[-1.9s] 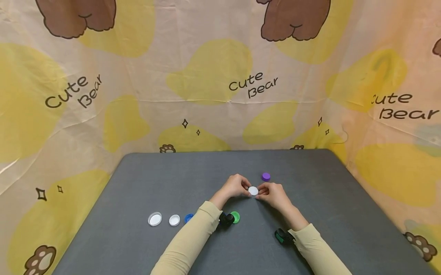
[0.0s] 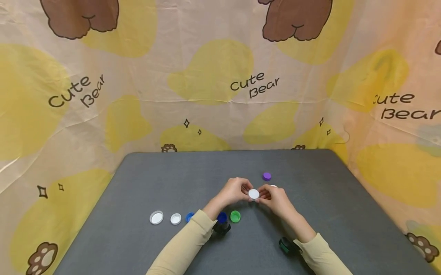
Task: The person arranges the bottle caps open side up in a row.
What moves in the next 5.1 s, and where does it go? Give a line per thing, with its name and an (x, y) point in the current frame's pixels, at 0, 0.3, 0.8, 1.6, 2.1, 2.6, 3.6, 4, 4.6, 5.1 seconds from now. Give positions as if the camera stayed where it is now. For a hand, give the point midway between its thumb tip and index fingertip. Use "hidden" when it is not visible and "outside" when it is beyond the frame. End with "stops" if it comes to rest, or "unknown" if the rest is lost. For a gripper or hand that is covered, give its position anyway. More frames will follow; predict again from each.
white bottle cap with clear rim: (254, 194) (253, 197) (252, 198) (253, 201) (254, 203) (254, 203) (253, 208) (251, 212) stops
left hand: (250, 196) (250, 199) (249, 201) (249, 202) (251, 201) (252, 204) (250, 210) (248, 215) (247, 216) (255, 202)
right hand: (254, 197) (253, 200) (253, 201) (254, 201) (255, 203) (255, 203) (252, 212) (251, 217) (250, 217) (260, 211)

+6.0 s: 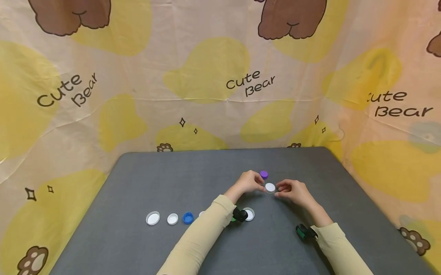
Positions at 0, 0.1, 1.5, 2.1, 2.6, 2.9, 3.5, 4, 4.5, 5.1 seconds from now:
white bottle cap with clear rim: (270, 187) (270, 187) (270, 186) (269, 191) (268, 198) stops
left hand: (263, 188) (263, 188) (265, 188) (265, 193) (266, 201) stops
right hand: (274, 191) (273, 190) (268, 189) (267, 194) (267, 201) (266, 204) (266, 204) (269, 204) (269, 201) (268, 200)

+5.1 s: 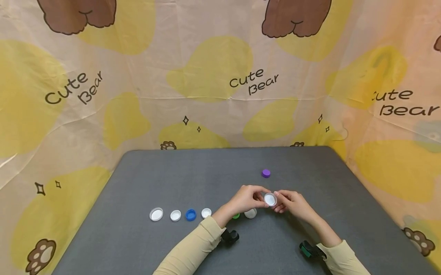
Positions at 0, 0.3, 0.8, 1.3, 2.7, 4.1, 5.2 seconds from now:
white bottle cap with clear rim: (270, 199) (269, 200) (270, 201) (270, 205) (268, 211) stops
left hand: (268, 201) (267, 202) (267, 203) (267, 207) (265, 213) (260, 185) (261, 174)
right hand: (271, 198) (270, 199) (270, 204) (270, 208) (269, 214) (272, 186) (266, 176)

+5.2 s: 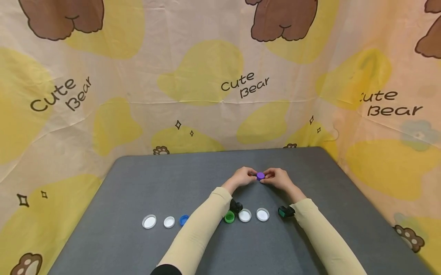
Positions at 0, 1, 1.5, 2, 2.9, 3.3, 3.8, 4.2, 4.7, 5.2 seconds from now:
purple bottle cap: (260, 176) (260, 176) (260, 180) (261, 186) (268, 199) (271, 202) (277, 203) (280, 204) stops
left hand: (255, 176) (256, 178) (257, 181) (259, 188) (265, 202) (269, 205) (275, 206) (277, 205) stops
right hand: (260, 178) (258, 179) (257, 183) (259, 190) (265, 202) (270, 204) (277, 206) (280, 206) stops

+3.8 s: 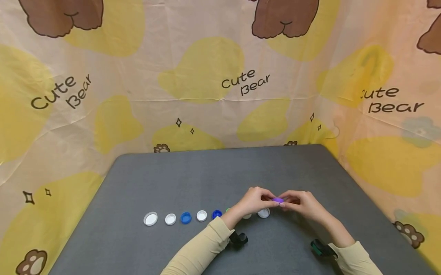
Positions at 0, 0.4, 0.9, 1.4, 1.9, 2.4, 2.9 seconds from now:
right hand: (277, 203) (281, 203) (283, 204) (282, 204) (282, 208) (282, 209) (281, 211)

